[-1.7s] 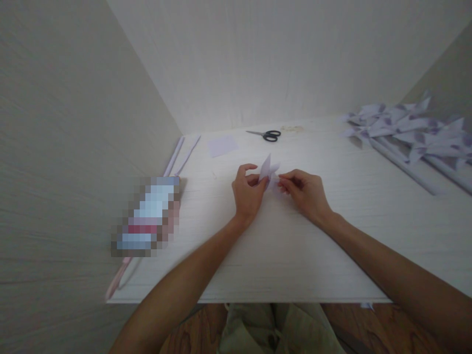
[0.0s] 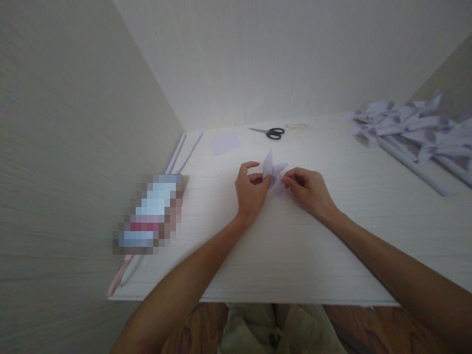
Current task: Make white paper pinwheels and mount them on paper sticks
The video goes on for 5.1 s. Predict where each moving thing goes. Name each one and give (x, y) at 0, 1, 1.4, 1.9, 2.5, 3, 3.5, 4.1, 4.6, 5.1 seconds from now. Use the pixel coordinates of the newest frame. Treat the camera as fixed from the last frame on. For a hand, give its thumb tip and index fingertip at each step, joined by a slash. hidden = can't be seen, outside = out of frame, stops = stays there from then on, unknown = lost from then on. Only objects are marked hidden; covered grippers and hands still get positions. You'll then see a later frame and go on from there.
left hand: (272, 176)/(260, 165) (274, 177)/(262, 166) (274, 177)/(262, 166) (275, 179)/(265, 168) (278, 181)/(267, 167) (277, 181)/(267, 168) (279, 182)/(267, 167) (278, 181)/(266, 167) (281, 182)/(280, 170) (281, 181)/(285, 170)

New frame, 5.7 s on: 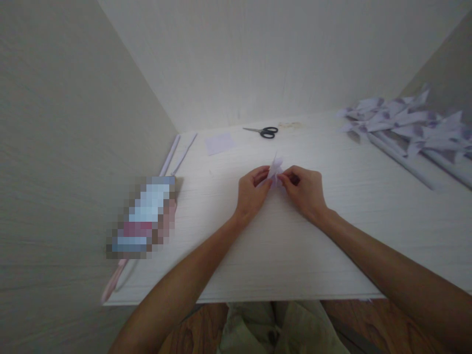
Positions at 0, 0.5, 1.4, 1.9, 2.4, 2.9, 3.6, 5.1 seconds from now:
white paper pinwheel head: (275, 171) (273, 171) (274, 173) (274, 173) (275, 171) (275, 173) (275, 172) (286, 173)
left hand: (273, 181)/(272, 168) (266, 181)/(268, 167) (262, 180)/(272, 169) (264, 179)/(272, 170) (265, 179)/(273, 170) (265, 179)/(274, 170) (264, 179)/(273, 169) (268, 184)/(284, 177)
right hand: (281, 176)/(281, 181) (279, 176)/(280, 182) (278, 178)/(279, 184) (279, 177)/(280, 183) (279, 178)/(280, 183) (280, 177)/(280, 181) (279, 175)/(281, 185) (281, 182)/(272, 176)

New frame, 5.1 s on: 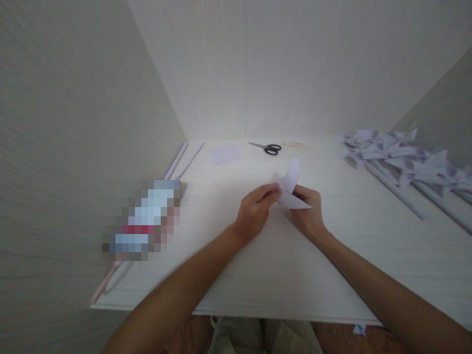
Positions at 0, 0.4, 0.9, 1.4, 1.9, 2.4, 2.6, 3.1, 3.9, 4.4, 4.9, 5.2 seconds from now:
white paper pinwheel head: (288, 190) (288, 191) (287, 190) (287, 188) (279, 184) (274, 192) (274, 192) (272, 192) (271, 191) (273, 192) stops
left hand: (271, 198)/(286, 193) (274, 200)/(283, 196) (270, 198)/(283, 194) (271, 197)/(284, 192) (271, 187)/(274, 181) (268, 191)/(273, 183) (269, 191)/(274, 184) (272, 188)/(274, 189) stops
right hand: (283, 197)/(275, 191) (283, 198)/(275, 193) (287, 195)/(278, 196) (288, 195)/(280, 196) (282, 191)/(277, 192) (282, 191)/(277, 191) (282, 190)/(278, 193) (280, 191)/(275, 191) (284, 190)/(276, 191) (281, 190)/(279, 195) (281, 191)/(279, 196) (280, 190)/(284, 202)

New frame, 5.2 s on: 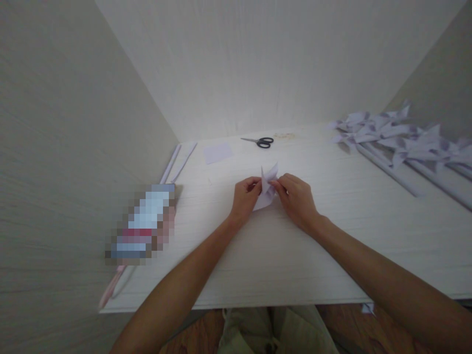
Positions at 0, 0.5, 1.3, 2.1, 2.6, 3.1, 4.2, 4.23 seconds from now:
left hand: (265, 181)/(269, 182) (265, 181)/(265, 189) (261, 178)/(262, 188) (263, 182)/(262, 192) stops
right hand: (272, 183)/(277, 194) (271, 184)/(276, 195) (273, 183)/(272, 183) (273, 184)/(277, 195) (269, 185)/(275, 196) (272, 185)/(274, 192) (270, 187)/(270, 188) (270, 187)/(270, 188)

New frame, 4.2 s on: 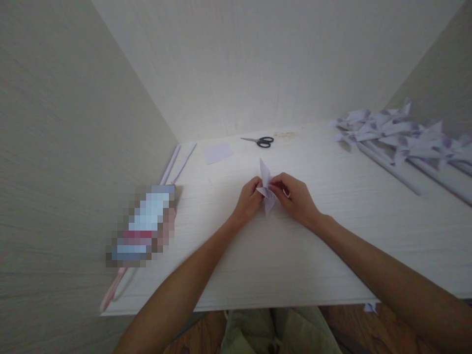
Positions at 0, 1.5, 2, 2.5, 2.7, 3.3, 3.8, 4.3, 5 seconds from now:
white paper pinwheel head: (266, 187) (265, 184) (258, 183) (252, 177) (253, 174) (249, 175) (255, 175) (253, 174) (259, 174)
left hand: (266, 182)/(265, 191) (264, 182)/(261, 187) (260, 180)/(256, 188) (252, 178)/(248, 186) (256, 180)/(253, 179) (249, 178)/(246, 183) (257, 181)/(253, 181) (255, 180)/(250, 181) (258, 184)/(253, 183)
right hand: (271, 187)/(271, 188) (275, 181)/(274, 182) (288, 167)/(284, 167) (297, 165)/(296, 164) (301, 164)/(302, 163) (300, 165)/(303, 164) stops

